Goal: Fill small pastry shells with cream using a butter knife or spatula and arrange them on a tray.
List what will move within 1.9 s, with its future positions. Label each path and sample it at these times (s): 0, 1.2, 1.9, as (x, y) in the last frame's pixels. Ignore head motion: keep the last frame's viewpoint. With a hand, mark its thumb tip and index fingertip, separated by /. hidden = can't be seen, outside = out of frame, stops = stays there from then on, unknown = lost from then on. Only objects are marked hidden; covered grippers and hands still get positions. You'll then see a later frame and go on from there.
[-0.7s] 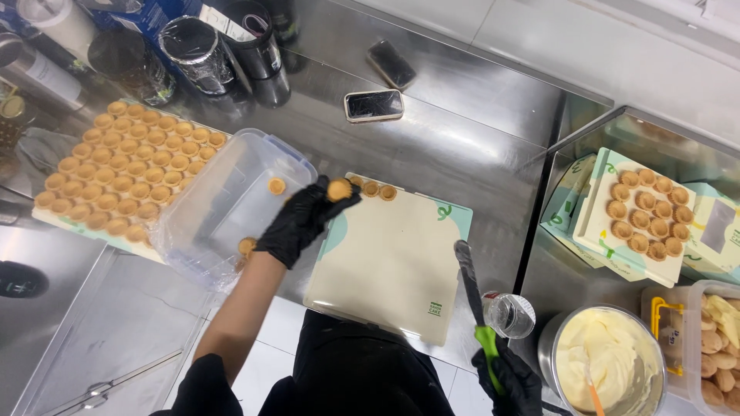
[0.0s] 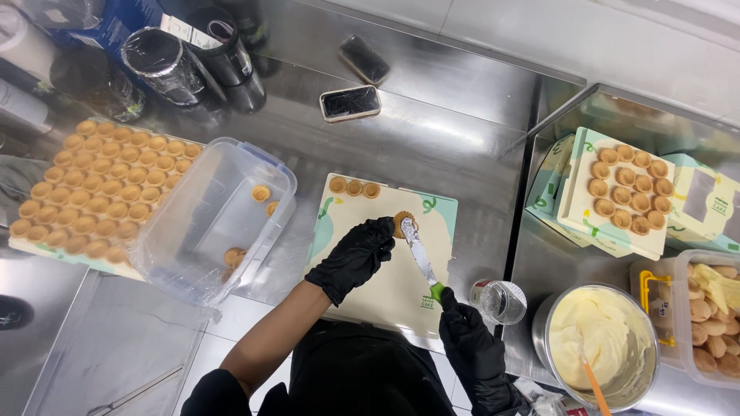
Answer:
green-handled metal spatula: (430, 276) (438, 295) (446, 291)
small round pastry shell: (402, 224) (389, 196) (383, 193)
left hand: (386, 221)/(386, 230) (386, 215)/(388, 197) (258, 195)/(253, 189)
right hand: (443, 325)/(445, 293) (445, 334)/(452, 317) (468, 326)/(445, 313)

